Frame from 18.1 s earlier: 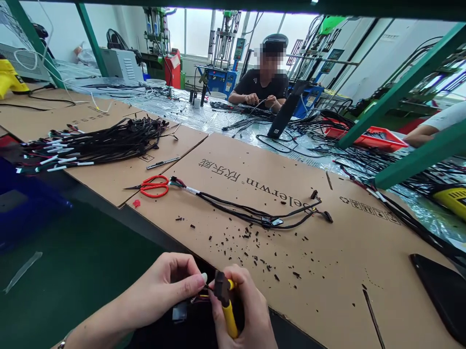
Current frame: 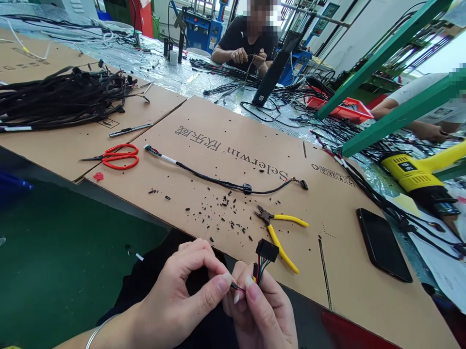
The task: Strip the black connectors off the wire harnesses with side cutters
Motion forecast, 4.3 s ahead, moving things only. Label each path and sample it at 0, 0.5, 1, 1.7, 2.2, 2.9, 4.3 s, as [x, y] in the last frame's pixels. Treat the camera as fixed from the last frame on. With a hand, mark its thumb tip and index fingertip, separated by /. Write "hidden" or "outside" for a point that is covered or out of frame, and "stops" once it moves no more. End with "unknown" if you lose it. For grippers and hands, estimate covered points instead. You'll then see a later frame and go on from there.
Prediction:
black wire harness: [255, 281] [254, 279] [253, 280] [244, 278] [235, 271] [228, 270] [232, 266]
left hand: [229, 275]/[221, 291] [233, 269]/[214, 293] [238, 265]/[218, 296] [214, 251]/[213, 262] [218, 266]/[231, 250] [232, 255]/[223, 254] [240, 246]/[232, 258]

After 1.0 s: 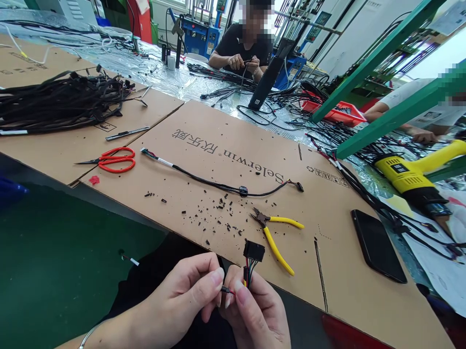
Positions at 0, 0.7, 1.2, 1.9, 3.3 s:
black wire harness: [246, 281] [237, 279] [228, 273] [222, 272] [225, 268]
left hand: [231, 267]/[212, 299] [207, 253]/[207, 264] [211, 268]/[225, 252] [225, 257]/[217, 256] [232, 248]/[226, 259]
right hand: [236, 282]/[228, 301] [240, 286]/[223, 278] [231, 277]/[220, 277] [223, 274]/[227, 268] [231, 264]/[223, 266]

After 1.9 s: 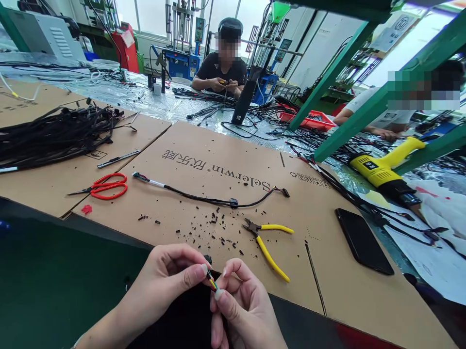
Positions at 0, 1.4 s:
left hand: [215, 270]/[209, 270] [220, 261]/[217, 273]
right hand: [214, 287]/[220, 282] [222, 277]/[214, 280]

